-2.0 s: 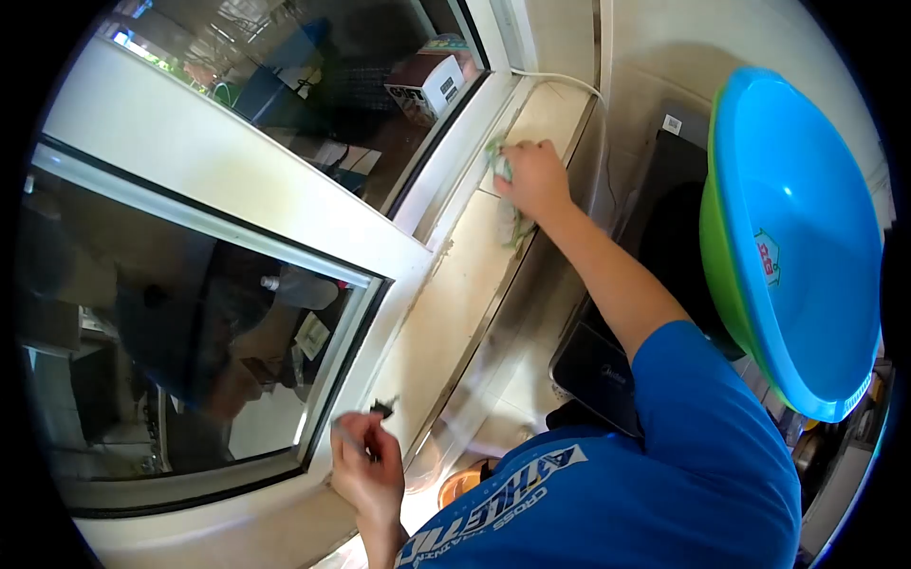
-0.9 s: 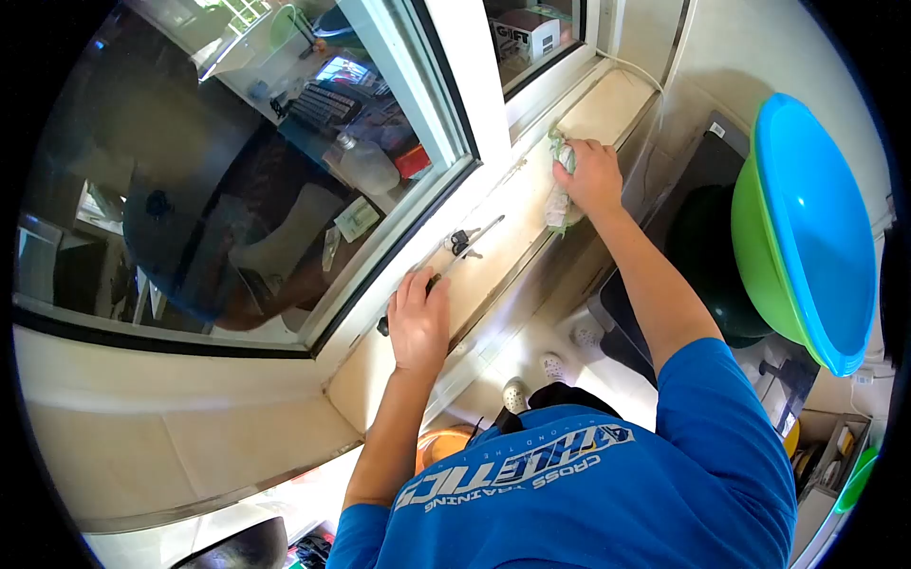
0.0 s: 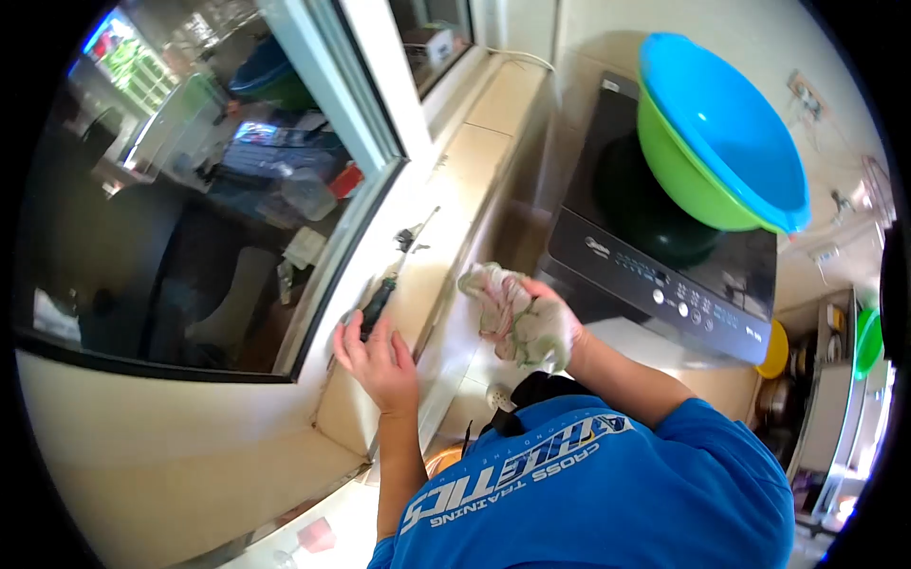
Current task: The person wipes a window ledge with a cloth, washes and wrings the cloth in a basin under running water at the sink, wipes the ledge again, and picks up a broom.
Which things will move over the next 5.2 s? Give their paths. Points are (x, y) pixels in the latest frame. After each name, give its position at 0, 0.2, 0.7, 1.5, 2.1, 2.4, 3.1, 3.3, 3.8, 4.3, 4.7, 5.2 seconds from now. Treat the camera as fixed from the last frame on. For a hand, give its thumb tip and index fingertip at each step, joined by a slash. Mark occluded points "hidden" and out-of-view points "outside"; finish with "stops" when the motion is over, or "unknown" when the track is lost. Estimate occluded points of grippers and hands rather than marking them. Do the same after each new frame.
white cloth with green trim: (538, 333) (600, 343) (659, 404) (764, 495) (799, 458) (816, 459) (815, 471) (815, 474) (830, 453) (835, 403) stops
grey cloth with pink trim: (492, 299) (550, 312) (651, 365) (788, 465) (815, 433) (831, 438) (829, 452) (828, 456) (842, 438) (841, 411) (841, 411) (828, 411)
green plastic basin: (868, 343) (868, 343) (868, 343) (868, 343) (868, 343) (868, 343) (871, 346) (869, 348) (855, 404) (836, 415) stops
left hand: (392, 336)/(386, 320) (395, 338)/(390, 324) (523, 365)/(524, 344) (811, 391)/(818, 388) (838, 345)/(843, 341) (851, 360)/(855, 357) (863, 337)/(864, 321) (864, 333)/(864, 326) (863, 380)/(863, 380) (848, 381)/(849, 376) (854, 377)/(855, 373) (850, 395)/(850, 395)
right hand: (521, 280)/(485, 286) (594, 284)/(557, 282) (731, 370)/(701, 365) (815, 478)/(817, 462) (838, 437)/(839, 428) (848, 444)/(851, 434) (848, 455)/(850, 445) (848, 457)/(849, 448) (860, 433)/(859, 428) unknown

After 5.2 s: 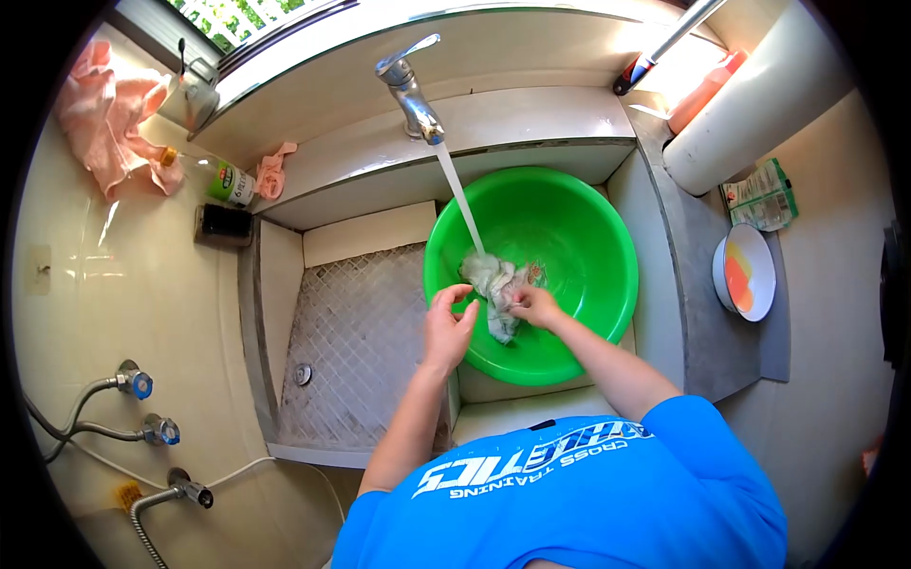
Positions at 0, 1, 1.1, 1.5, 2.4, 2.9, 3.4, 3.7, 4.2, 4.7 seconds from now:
white cloth with green trim: (488, 284) (488, 284) (488, 284) (488, 284) (488, 284) (488, 284) (499, 304) (484, 274) (477, 273) (473, 277)
grey cloth with pink trim: (512, 289) (530, 246) (530, 246) (530, 246) (530, 246) (537, 239) (519, 254) (494, 272) (487, 264) (543, 254)
left hand: (473, 303)/(468, 288) (464, 323)/(462, 308) (465, 323)/(463, 311) (465, 323)/(462, 315) (465, 322)/(461, 319) (467, 311)/(468, 295) (474, 264)/(472, 270) (472, 253)/(491, 261) (462, 250)/(474, 258) (486, 274)/(485, 275)
right hand: (508, 300)/(513, 282) (624, 372)/(632, 352) (626, 382)/(636, 365) (625, 378)/(631, 376) (618, 369)/(622, 366) (519, 267)/(530, 245) (516, 271)/(527, 261) (468, 295)/(478, 296) (485, 267)/(488, 256) (564, 234)/(567, 236)

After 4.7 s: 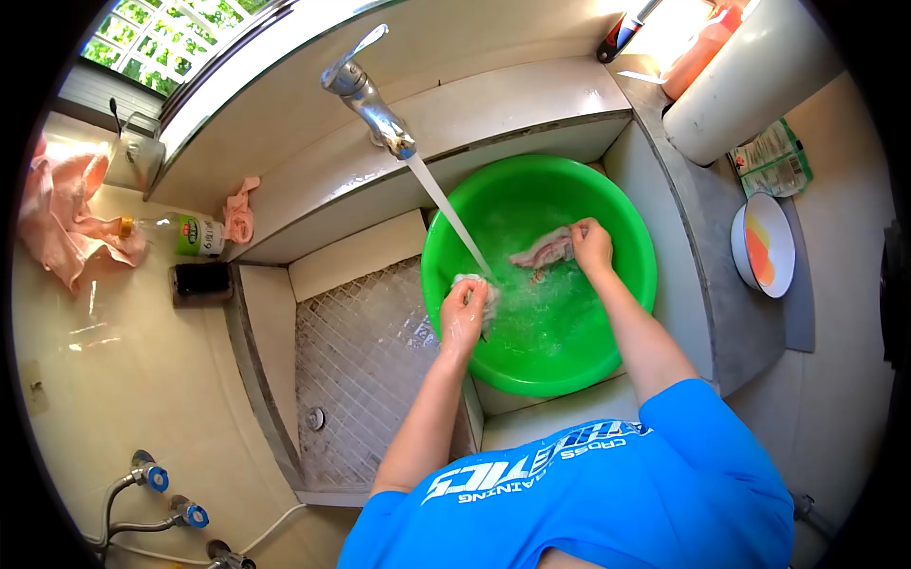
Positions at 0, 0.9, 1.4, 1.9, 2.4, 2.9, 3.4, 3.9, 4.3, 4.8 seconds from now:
white cloth with green trim: (477, 299) (541, 318) (541, 318) (541, 318) (541, 318) (541, 318) (541, 318) (588, 275) (556, 340) (570, 328)
grey cloth with pink trim: (547, 250) (521, 255) (510, 267) (530, 269) (500, 275) (510, 268) (516, 292) (529, 330) (602, 283) (602, 283)
left hand: (489, 286)/(488, 287) (468, 269)/(468, 254) (506, 283)/(490, 265) (478, 261)/(475, 264) (469, 259)/(478, 258) (466, 258)/(483, 255) (476, 271)/(501, 270) (521, 332)/(506, 326) (535, 343)/(533, 311) (524, 304)/(523, 303)
right hand: (566, 226)/(569, 226) (577, 238)/(581, 216) (521, 269)/(528, 263) (588, 248)/(585, 234) (493, 275)/(500, 252) (544, 224)/(549, 221) (473, 304)/(477, 305) (557, 312)/(565, 300) (552, 310)/(548, 299) (550, 292)/(542, 283)

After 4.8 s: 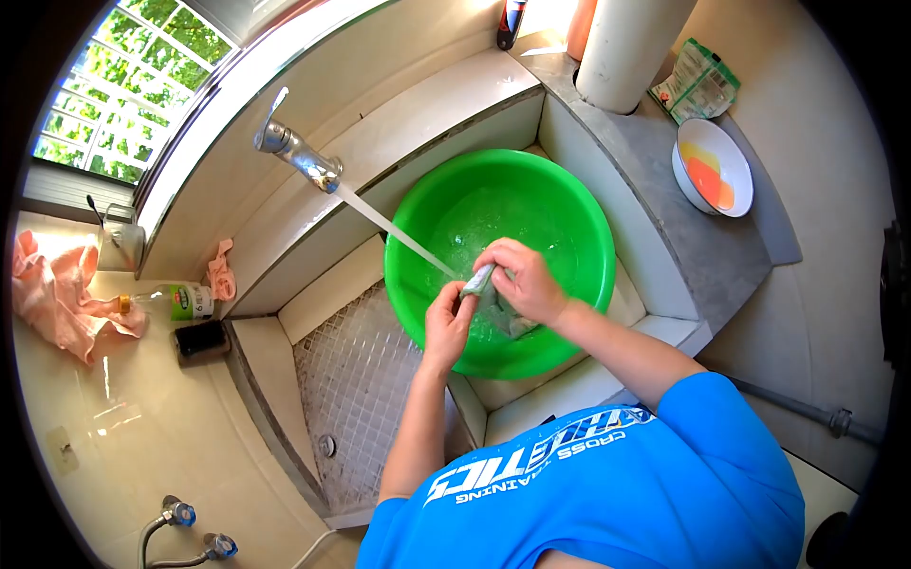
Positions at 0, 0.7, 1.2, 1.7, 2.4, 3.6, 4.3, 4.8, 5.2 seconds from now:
white cloth with green trim: (492, 294) (490, 296) (451, 290) (473, 248) (469, 282) (452, 289) (490, 278) (475, 285) (480, 295)
left hand: (477, 291)/(477, 292) (481, 286)/(468, 281) (443, 280)/(459, 272) (436, 290)/(436, 286) (454, 273)/(461, 270) (461, 296)/(454, 286) (471, 290)/(461, 273) (463, 287)/(457, 276) (451, 311)/(448, 306)
right hand: (495, 274)/(484, 267) (492, 270)/(494, 260) (430, 308)/(437, 307) (541, 198)/(542, 216) (476, 297)/(480, 278) (487, 288)/(512, 273) (511, 286)/(510, 271) (488, 277)/(489, 268) (521, 269)/(533, 268)

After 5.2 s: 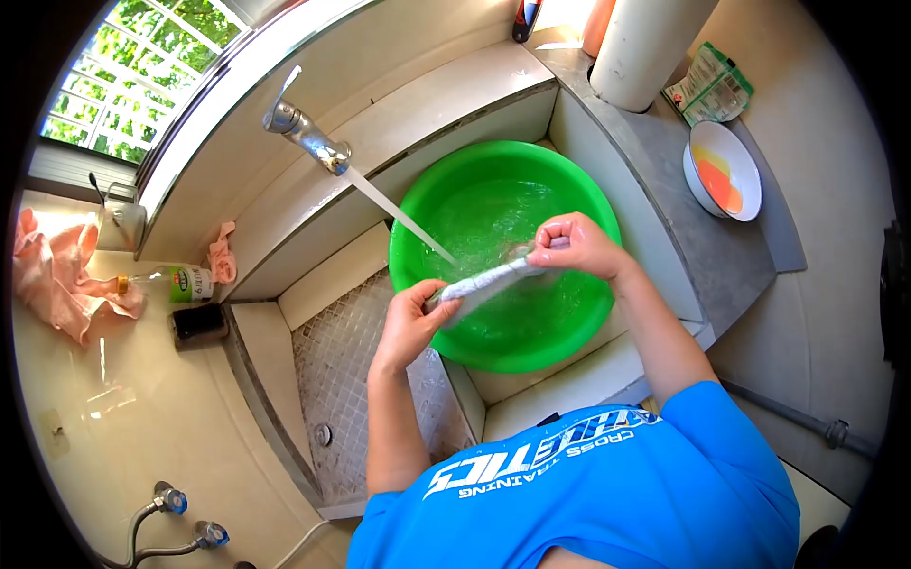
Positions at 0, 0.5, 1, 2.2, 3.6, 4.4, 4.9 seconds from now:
white cloth with green trim: (492, 283) (517, 291) (484, 288) (483, 263) (510, 271) (502, 241) (518, 249)
grey cloth with pink trim: (530, 236) (530, 236) (530, 236) hidden hidden (553, 259) (566, 259)
left hand: (457, 300)/(454, 295) (505, 290)/(504, 270) (456, 264)/(450, 257) (495, 292)/(474, 270) (490, 294)/(483, 280) (366, 111)/(334, 81) (502, 311)/(475, 265)
right hand: (531, 261)/(542, 261) (519, 279)/(515, 255) (502, 270)/(504, 258) (507, 275)/(510, 272) (529, 240)/(529, 231) (513, 275)/(499, 260) (506, 295)/(511, 289)

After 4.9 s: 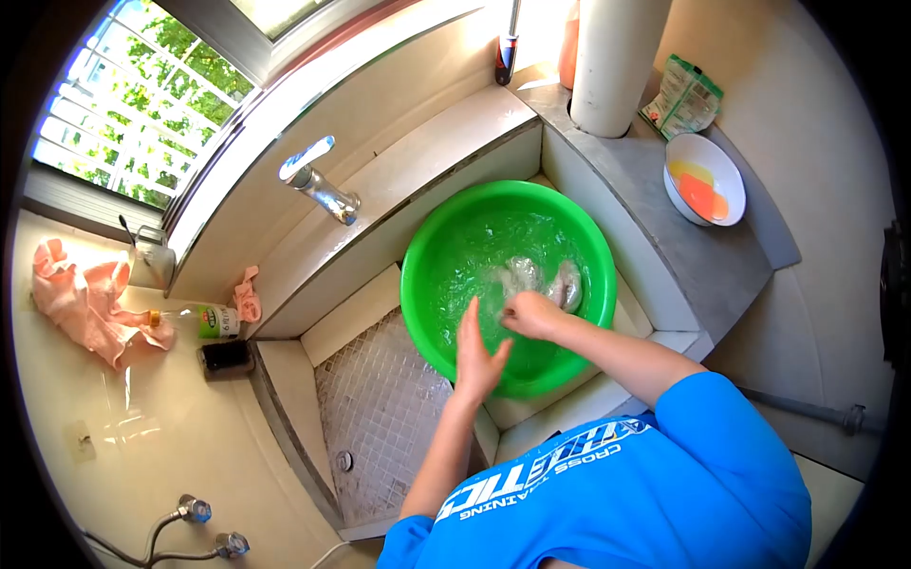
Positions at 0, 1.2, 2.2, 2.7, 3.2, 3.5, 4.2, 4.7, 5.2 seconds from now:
white cloth with green trim: (518, 280) (525, 357) (497, 324) (511, 344) (532, 400) (511, 396) (481, 367) (494, 379) (496, 429)
grey cloth with pink trim: (564, 286) (523, 350) (499, 327) (499, 331) (558, 417) (519, 409) (500, 392) (489, 382) (500, 429)
left hand: (504, 338)/(475, 297) (484, 332)/(497, 319) (523, 305)/(503, 302) (498, 323)/(476, 310) (508, 412)/(535, 347) (542, 392)/(543, 375) (498, 345)/(482, 328) (455, 379)/(426, 332) (494, 393)/(505, 377)
right hand: (509, 324)/(514, 318) (531, 326)/(493, 339) (493, 361)/(482, 332) (525, 367)/(516, 342) (542, 411)/(533, 427) (520, 446)/(515, 423) (490, 394)/(484, 354) (488, 397)/(482, 378) (499, 460)/(489, 439)

